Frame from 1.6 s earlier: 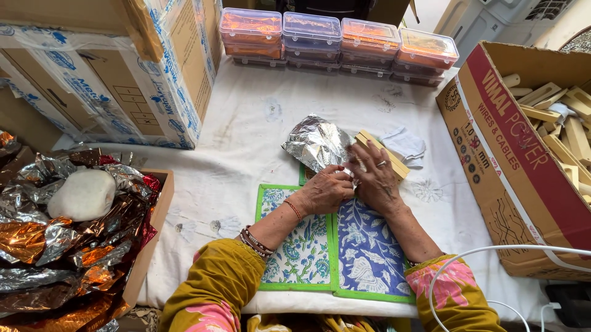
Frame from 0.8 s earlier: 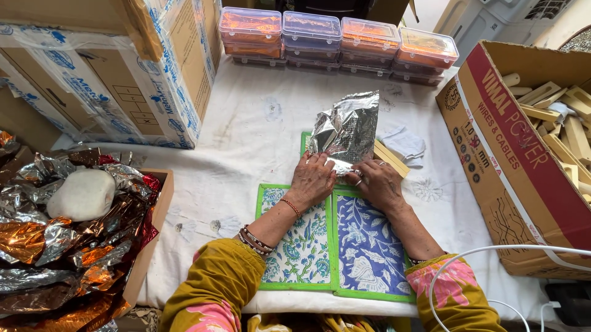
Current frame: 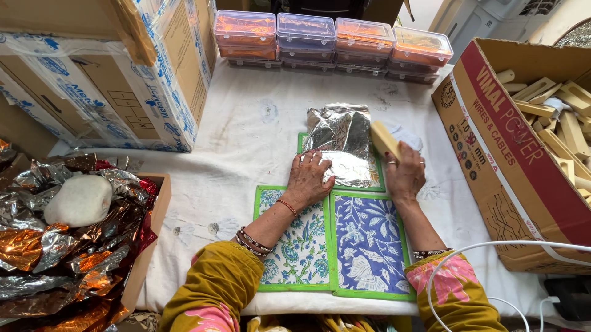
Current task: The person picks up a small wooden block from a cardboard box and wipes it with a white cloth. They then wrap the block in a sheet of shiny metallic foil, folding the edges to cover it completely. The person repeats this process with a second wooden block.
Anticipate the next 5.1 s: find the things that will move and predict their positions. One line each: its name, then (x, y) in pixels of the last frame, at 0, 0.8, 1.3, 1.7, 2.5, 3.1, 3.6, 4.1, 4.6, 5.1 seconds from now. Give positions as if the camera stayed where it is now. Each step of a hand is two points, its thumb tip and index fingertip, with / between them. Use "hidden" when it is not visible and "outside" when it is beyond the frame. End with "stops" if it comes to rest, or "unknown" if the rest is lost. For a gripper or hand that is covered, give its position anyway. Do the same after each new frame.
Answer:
shiny copper and silver foil sheet: (340, 143) (360, 167) (335, 153) (354, 167) (359, 161) (354, 142) (353, 148) (344, 154) (343, 144) (343, 153)
small wooden block: (386, 142) (380, 144) (335, 162) hidden hidden (347, 162) hidden hidden hidden hidden
left hand: (333, 178)/(328, 163) (348, 194)/(346, 184) (325, 163)/(310, 140) (331, 168)/(316, 150) (335, 181)/(347, 172) (335, 172)/(336, 168) (332, 164)/(330, 159) (323, 160)/(318, 160) stops
right hand: (387, 155)/(400, 143) (384, 158)/(394, 148) (358, 172)/(361, 158) (350, 177)/(349, 164) (353, 177)/(355, 165) (355, 180)/(351, 156) (359, 168)/(357, 158) (369, 156)/(368, 156) (366, 162)/(365, 157) (362, 166)/(364, 158)

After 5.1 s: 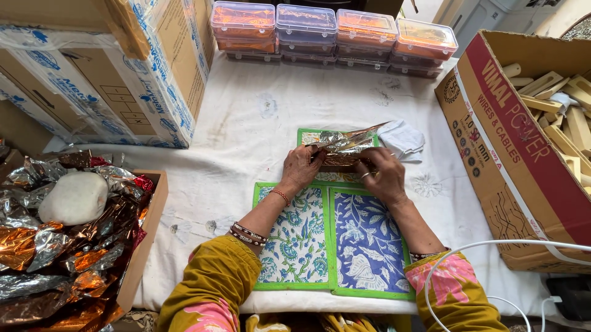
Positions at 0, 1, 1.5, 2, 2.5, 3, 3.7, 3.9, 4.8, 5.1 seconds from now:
shiny copper and silver foil sheet: (344, 148) (342, 134) (339, 142) (339, 144) (337, 145) (337, 146) (338, 151) (339, 152) (337, 156) (336, 158)
left hand: (325, 153)/(321, 152) (328, 170)/(329, 149) (327, 171)/(325, 155) (324, 170)/(326, 153) (324, 163)/(319, 157) (325, 167)/(324, 155) (320, 159)/(322, 155) (318, 154)/(319, 151) (319, 159)/(318, 155) (318, 154)/(316, 152)

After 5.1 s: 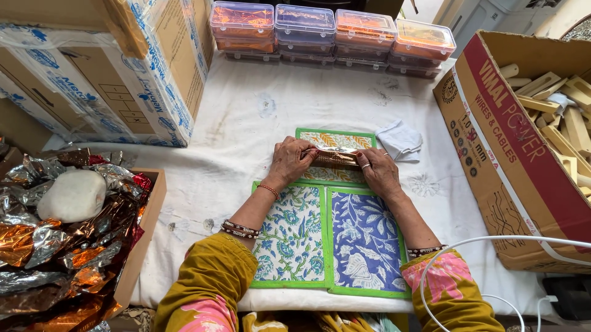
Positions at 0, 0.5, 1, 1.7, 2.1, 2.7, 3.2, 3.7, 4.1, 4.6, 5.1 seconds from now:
shiny copper and silver foil sheet: (334, 158) (334, 158) (336, 160) (332, 161) (333, 159) (334, 159) (335, 158) (333, 158) (334, 157) (370, 126) (431, 118)
left hand: (317, 153)/(314, 151) (319, 163)/(320, 152) (317, 153)/(317, 150) (316, 159)/(314, 155) (320, 160)/(319, 151) (317, 157)/(317, 151) (319, 163)/(320, 151) (316, 159)/(318, 151) (315, 155)/(316, 149) (314, 151)/(315, 139) (316, 158)/(318, 156)
right hand: (358, 154)/(355, 154) (356, 163)/(357, 152) (358, 156)/(358, 155) (357, 160)/(356, 157) (358, 158)/(356, 151) (357, 158)/(355, 152) (358, 160)/(355, 152) (357, 162)/(354, 151) (354, 168)/(353, 149) (385, 151)/(393, 135) (437, 132)/(443, 135)

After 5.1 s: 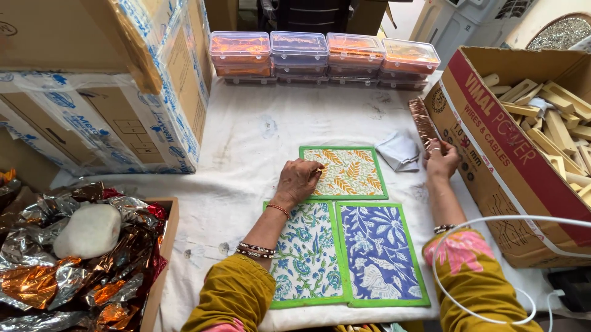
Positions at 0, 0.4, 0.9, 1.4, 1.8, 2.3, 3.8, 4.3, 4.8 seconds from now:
right hand: (433, 138)/(438, 142) (441, 133)/(441, 143) (443, 145)/(449, 145) (567, 138)/(565, 134) (546, 194)/(538, 185) (556, 184)/(544, 174) (586, 165)/(555, 171) unknown

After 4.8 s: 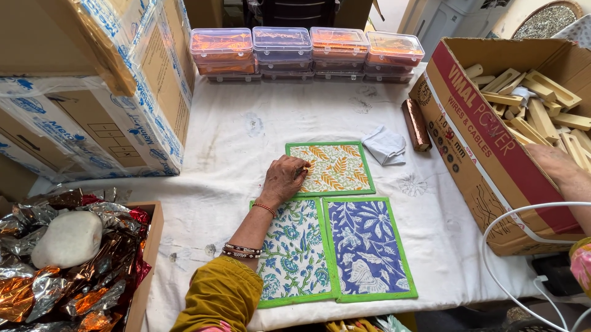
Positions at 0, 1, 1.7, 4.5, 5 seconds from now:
small slotted wooden block: hidden (551, 82) (305, 149) (320, 152) (320, 152)
small wooden block: hidden (580, 55) (344, 115) hidden hidden
small wooden block: hidden hidden hidden (561, 122) (553, 103)

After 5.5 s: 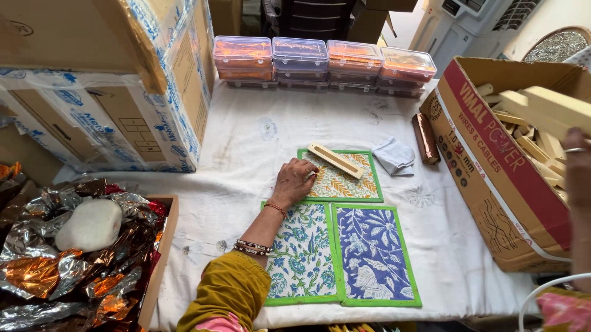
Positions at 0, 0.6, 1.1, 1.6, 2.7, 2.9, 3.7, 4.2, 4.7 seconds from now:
small wooden block: (537, 114) (340, 163) (333, 151) (344, 162) (328, 153) (329, 154) (338, 167) (324, 169) (333, 169)
small wooden block: (560, 104) (365, 151) (373, 162) (356, 173) (540, 137) hidden hidden hidden hidden
small white cloth: (394, 156) (394, 156) (394, 156) (394, 156) (394, 156) (394, 156) (373, 153) (339, 164) (358, 160)
left hand: (315, 176)/(315, 172) (325, 171)/(312, 149) (322, 169)/(314, 155) (328, 182)/(326, 164) (318, 170)/(311, 157) (318, 172)/(313, 159) (325, 181)/(321, 164) stops
right hand: (554, 140)/(562, 132) (374, 156)/(373, 152) (390, 156)/(384, 156) (354, 168)/(349, 160) (523, 142)/(520, 129) (440, 143)/(444, 131) (376, 156)/(375, 152) (338, 174)/(336, 157) (356, 162)/(356, 146)

